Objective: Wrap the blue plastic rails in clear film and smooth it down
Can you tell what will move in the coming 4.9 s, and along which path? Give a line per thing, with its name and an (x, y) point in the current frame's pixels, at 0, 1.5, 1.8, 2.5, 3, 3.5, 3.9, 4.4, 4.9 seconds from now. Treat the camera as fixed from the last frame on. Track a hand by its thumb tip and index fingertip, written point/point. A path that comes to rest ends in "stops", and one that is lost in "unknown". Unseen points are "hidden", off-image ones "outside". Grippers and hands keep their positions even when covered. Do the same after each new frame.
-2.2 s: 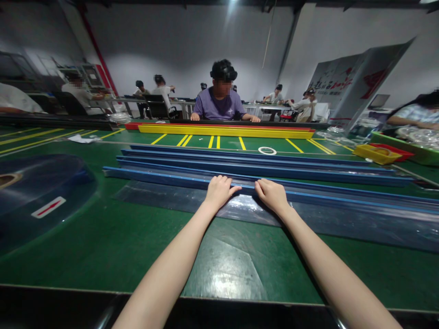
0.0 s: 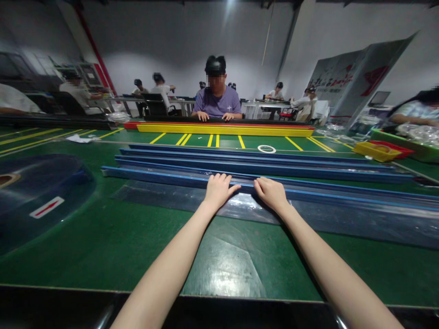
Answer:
long blue plastic rail: (265, 187) (276, 188) stops
right hand: (255, 182)/(258, 189) (288, 180)/(288, 186) stops

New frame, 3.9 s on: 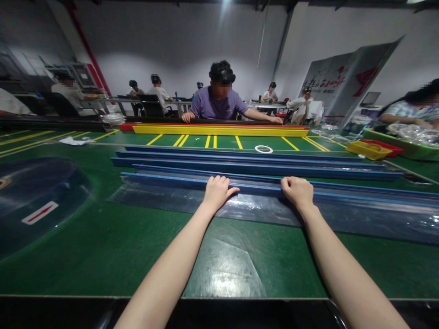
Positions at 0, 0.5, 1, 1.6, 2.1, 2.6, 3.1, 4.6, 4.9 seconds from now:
right hand: (284, 180)/(284, 187) (284, 180)/(284, 187) (284, 180)/(284, 187) (269, 179)/(272, 188) (264, 181)/(267, 190) (263, 177)/(264, 185) (272, 178)/(272, 184) (287, 179)/(287, 187) (285, 178)/(286, 187)

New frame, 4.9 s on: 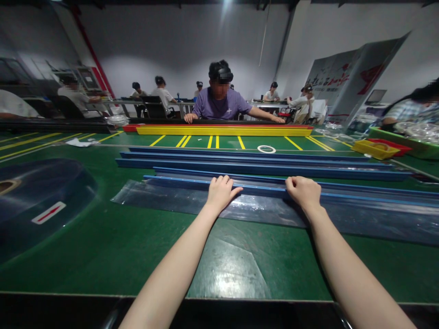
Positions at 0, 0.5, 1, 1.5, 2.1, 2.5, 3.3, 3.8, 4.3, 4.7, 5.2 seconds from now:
long blue plastic rail: (283, 190) (284, 191) (283, 190) (285, 190) (278, 188) (271, 187) (283, 189) (286, 190) stops
left hand: (243, 189)/(232, 186) (243, 189)/(240, 186) (243, 190)/(239, 187) (235, 187)/(224, 186) (214, 188)/(204, 186) (212, 187)/(204, 185) (214, 190)/(204, 188) (214, 190)/(205, 187) (214, 190)/(208, 186) stops
right hand: (289, 179)/(290, 187) (258, 182)/(262, 189) (259, 183)/(262, 191) (259, 182)/(262, 190) (250, 178)/(254, 187) (243, 177)/(247, 186) (271, 179)/(274, 190) (267, 179)/(271, 189) (259, 183)/(262, 192) stops

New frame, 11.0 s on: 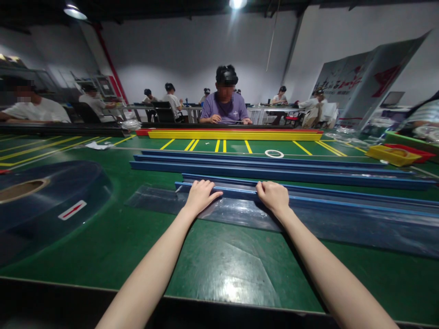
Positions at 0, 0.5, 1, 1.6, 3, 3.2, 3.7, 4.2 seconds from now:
long blue plastic rail: (299, 198) (298, 201) (288, 199) (272, 195) (271, 194) (280, 196) (293, 198) (286, 194)
left hand: (222, 193)/(213, 191) (222, 196)/(212, 194) (197, 182)/(194, 191) (176, 180)/(180, 186) (187, 176)/(189, 173) (213, 189)/(211, 185) (218, 194)/(214, 193) (186, 185)/(186, 183)
right hand: (259, 183)/(262, 191) (262, 185)/(264, 194) (257, 187)/(263, 200) (221, 186)/(232, 197) (227, 186)/(226, 184) (258, 183)/(258, 185) (267, 185)/(268, 188) (282, 183)/(283, 184)

